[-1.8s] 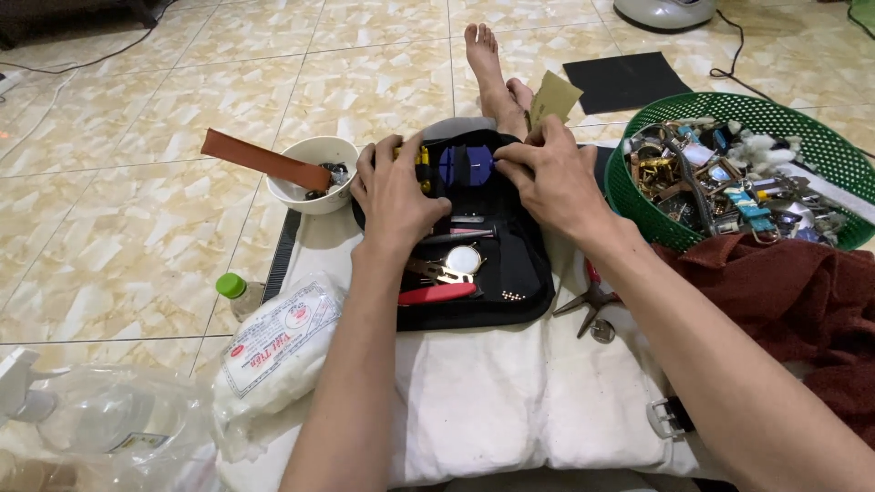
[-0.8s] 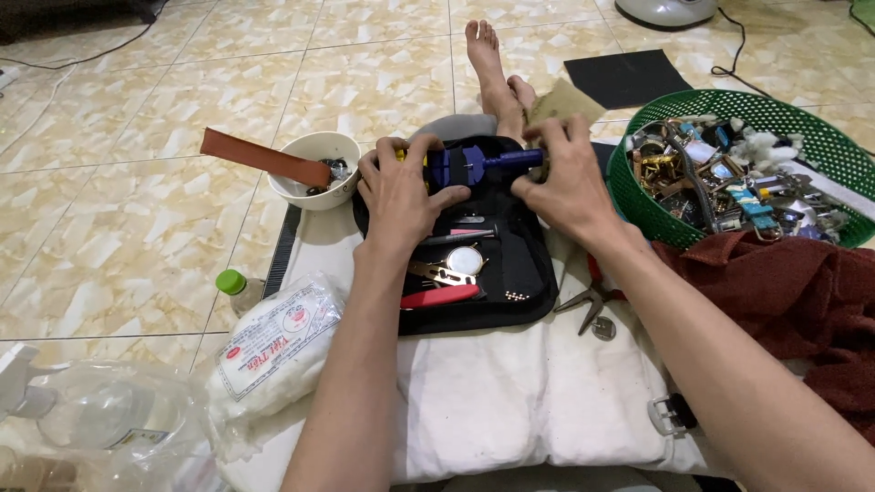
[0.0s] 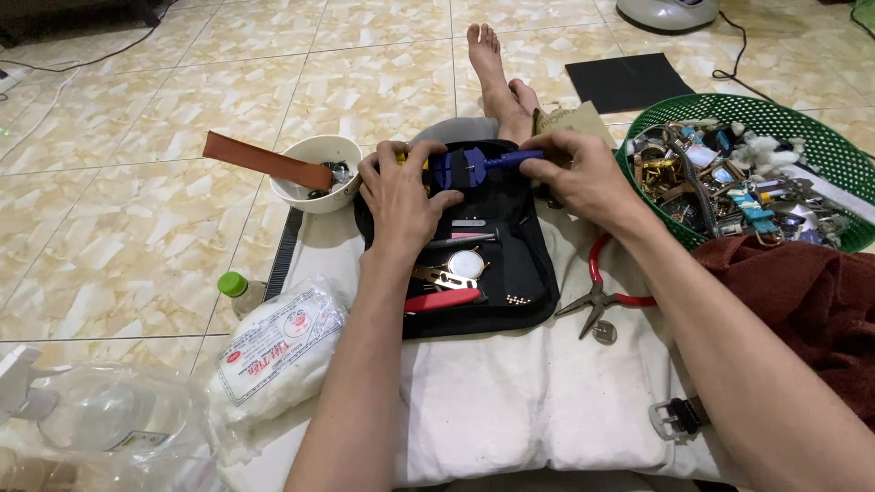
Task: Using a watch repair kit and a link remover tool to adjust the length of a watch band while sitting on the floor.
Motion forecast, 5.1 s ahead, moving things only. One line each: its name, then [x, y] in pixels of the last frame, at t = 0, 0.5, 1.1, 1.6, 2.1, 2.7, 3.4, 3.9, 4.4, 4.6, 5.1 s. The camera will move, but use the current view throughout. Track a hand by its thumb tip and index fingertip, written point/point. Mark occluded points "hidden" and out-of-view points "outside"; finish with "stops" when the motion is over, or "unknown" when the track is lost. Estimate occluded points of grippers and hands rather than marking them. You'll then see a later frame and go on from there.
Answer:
folded sandpaper piece: [574, 123] [578, 132] [591, 134] [588, 129] [575, 116] [564, 112] [568, 113] [570, 112] [572, 109] [562, 108] [577, 114]
right hand: [522, 172]/[522, 149] [525, 135]/[527, 178] [534, 134]/[531, 182] [523, 139]/[536, 180] [525, 139]/[526, 169] [518, 142]/[519, 174] [520, 136]/[525, 185] [520, 149]/[522, 159] [516, 154]/[520, 156] [517, 146]/[514, 173] [507, 184]/[527, 167]

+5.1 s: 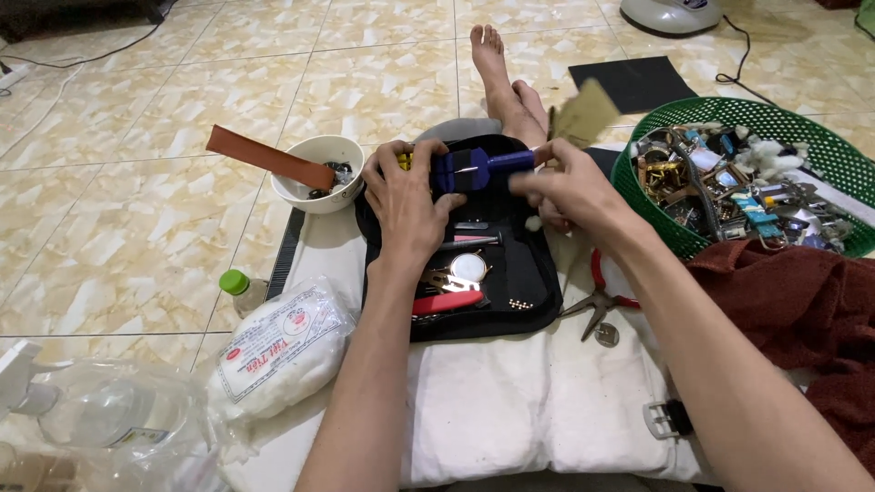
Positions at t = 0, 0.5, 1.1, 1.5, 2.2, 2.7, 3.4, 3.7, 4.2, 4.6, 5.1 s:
blue link remover tool: [479, 167] [479, 165] [481, 163] [478, 167] [476, 166] [477, 162] [477, 162] [477, 162] [477, 162] [454, 168] [474, 162]
folded sandpaper piece: [582, 115] [592, 124] [597, 122] [581, 115] [556, 104] [540, 127] stops
left hand: [460, 198]/[441, 151] [458, 198]/[438, 150] [457, 198]/[437, 147] [466, 201]/[435, 147] [459, 196]/[439, 155] [450, 196]/[443, 149] [448, 192]/[439, 146] [443, 192]/[435, 146] [449, 198]/[437, 148] [399, 198]/[396, 142] [374, 216]/[367, 204]
right hand: [512, 184]/[531, 168] [538, 174]/[538, 181] [536, 154]/[535, 145] [512, 178]/[504, 150] [505, 185]/[493, 147] [478, 208]/[480, 200] [465, 199]/[476, 187] [455, 206]/[470, 188] [459, 202]/[477, 193] [446, 203]/[440, 152] [440, 217]/[437, 168]

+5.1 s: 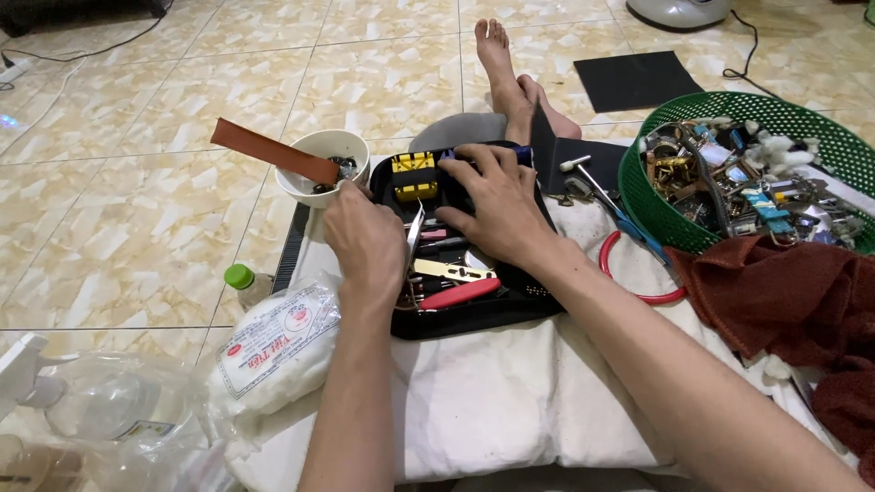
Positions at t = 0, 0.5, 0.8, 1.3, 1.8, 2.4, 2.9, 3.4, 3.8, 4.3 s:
black zippered tool case: [465, 241] [473, 246] [473, 246] [474, 247] [482, 246] stops
folded sandpaper piece: [541, 130] [541, 130] [541, 130] [541, 130] [607, 133] [608, 136] [608, 139] [607, 140] [610, 144] [614, 148]
left hand: [377, 212]/[370, 200] [389, 202]/[385, 204] [387, 201]/[392, 203] [415, 180]/[411, 168] [434, 186]/[408, 172] [434, 198]/[404, 177] stops
right hand: [444, 214]/[441, 164] [438, 205]/[444, 161] [433, 203]/[437, 167] [435, 214]/[434, 168] [513, 183]/[526, 143] [492, 195]/[507, 135] [486, 192]/[504, 157] [485, 195]/[492, 149] [503, 187]/[513, 147] [529, 166]/[539, 167]

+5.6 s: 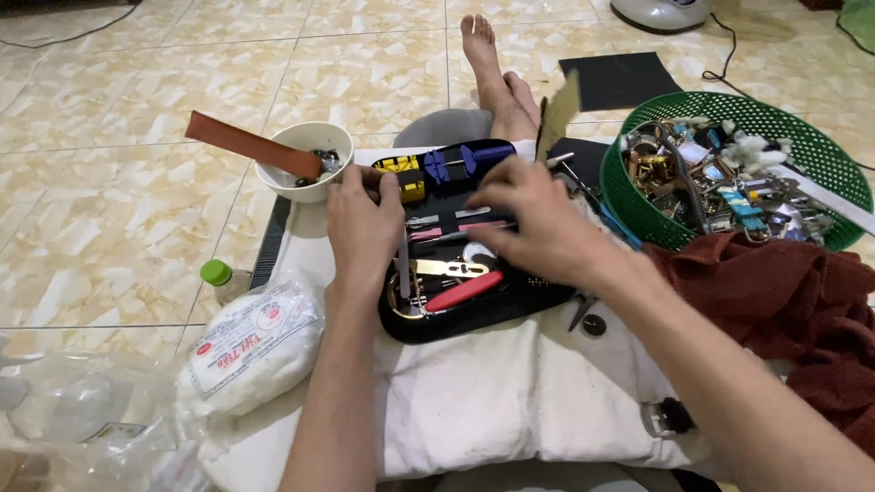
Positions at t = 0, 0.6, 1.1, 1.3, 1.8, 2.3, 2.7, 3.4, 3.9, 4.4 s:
gold watch with white dial: [477, 253] [477, 253] [477, 253] [477, 253] [477, 253] [477, 253] [477, 253] [479, 246] [644, 173] hidden
flat gold case wrench: [450, 269] [450, 269] [446, 268] [454, 270] [452, 221] [477, 211] stops
red-handled case knife: [463, 291] [463, 291] [463, 291] [463, 291] [463, 291] [462, 257] [480, 232] stops
curved metal tweezers: [403, 262] [440, 204] [469, 199] [470, 201] [447, 211] stops
left hand: [394, 175]/[383, 176] [439, 233]/[431, 218] [445, 215]/[454, 195] [456, 216]/[459, 200] [441, 184]/[445, 176] [432, 186]/[440, 180] [482, 276]/[468, 209] [458, 226]/[465, 212] [449, 201]/[457, 191] [452, 213]/[456, 207]
right hand: [483, 223]/[478, 201] [477, 236]/[481, 236] [473, 262]/[480, 252] [467, 291]/[474, 270] [477, 216]/[479, 207] [470, 268]/[469, 250] [574, 270]/[543, 239] [476, 265]/[478, 231] [675, 191]/[651, 180] [681, 208]/[657, 195]

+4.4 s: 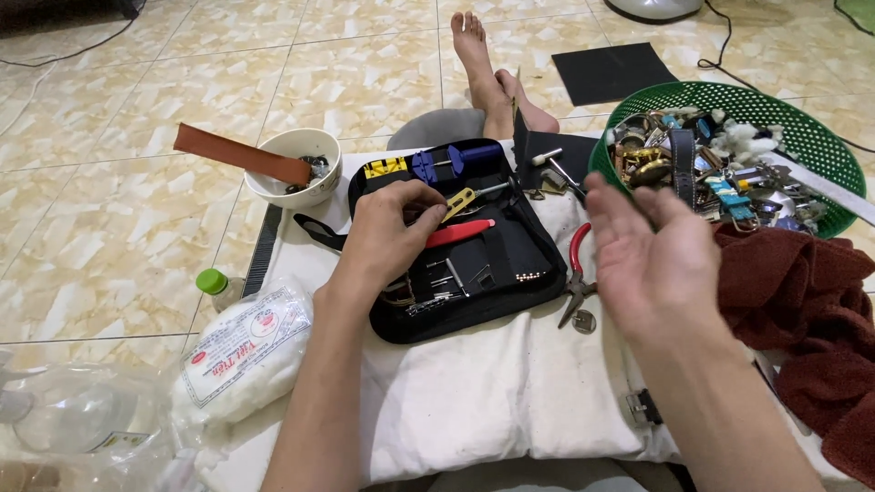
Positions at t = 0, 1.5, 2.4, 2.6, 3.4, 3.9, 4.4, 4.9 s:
flat gold case wrench: [457, 204] [457, 204] [447, 214] [451, 219] [440, 229] stops
small watchmaker's hammer: [563, 174] [543, 159] [542, 134] [505, 129] [391, 185] [413, 198] [428, 202] [428, 202]
left hand: [438, 214]/[442, 207] [420, 209]/[431, 202] [456, 234]/[449, 210] [450, 245]/[456, 213] [329, 184]/[333, 193] [369, 195]/[348, 199] [395, 213]/[395, 201] [389, 219]/[379, 208]
right hand: [664, 200]/[641, 187] [574, 177]/[559, 163] [552, 155]/[547, 132] [518, 137]/[505, 123] [511, 175]/[492, 167] [537, 188]/[527, 170] [533, 195]/[525, 176] [579, 318]/[557, 258]

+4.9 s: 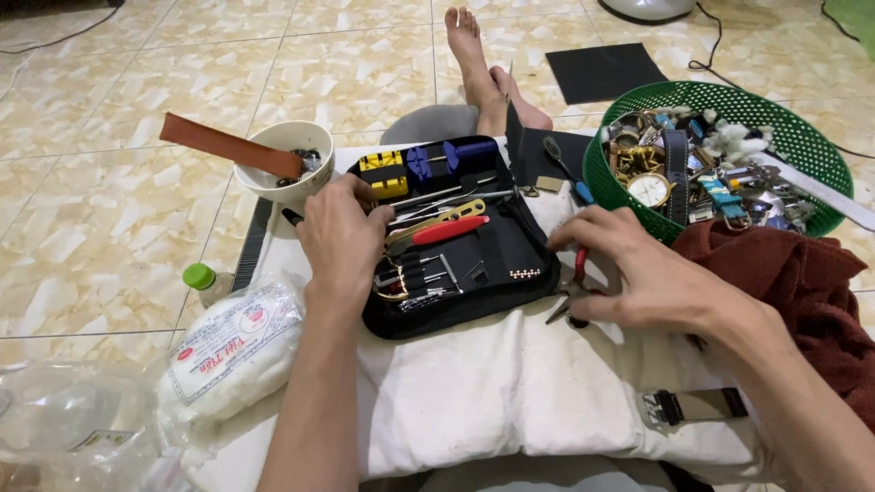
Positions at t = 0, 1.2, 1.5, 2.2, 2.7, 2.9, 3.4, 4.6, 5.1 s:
red-handled pliers: [574, 284] [539, 259] [536, 249] [463, 239] [465, 258] stops
blue toothbrush: [578, 187] [578, 187] [578, 187] [568, 189] [561, 190] [560, 191] [568, 200] [569, 190] [566, 193]
left hand: [385, 214]/[374, 203] [511, 262]/[503, 180] [515, 277]/[510, 238] [435, 248]/[438, 239] [437, 280]/[445, 261] [435, 278]/[447, 257] [459, 280]/[456, 245] [768, 352]/[754, 357] [705, 266]/[707, 245]
right hand: [575, 315]/[553, 255] [523, 226]/[529, 217] [524, 270]/[524, 227] [491, 239]/[493, 183] [535, 228]/[528, 218] [571, 217]/[544, 210] [581, 250]/[573, 223] [566, 266]/[548, 223] [581, 269]/[561, 242]

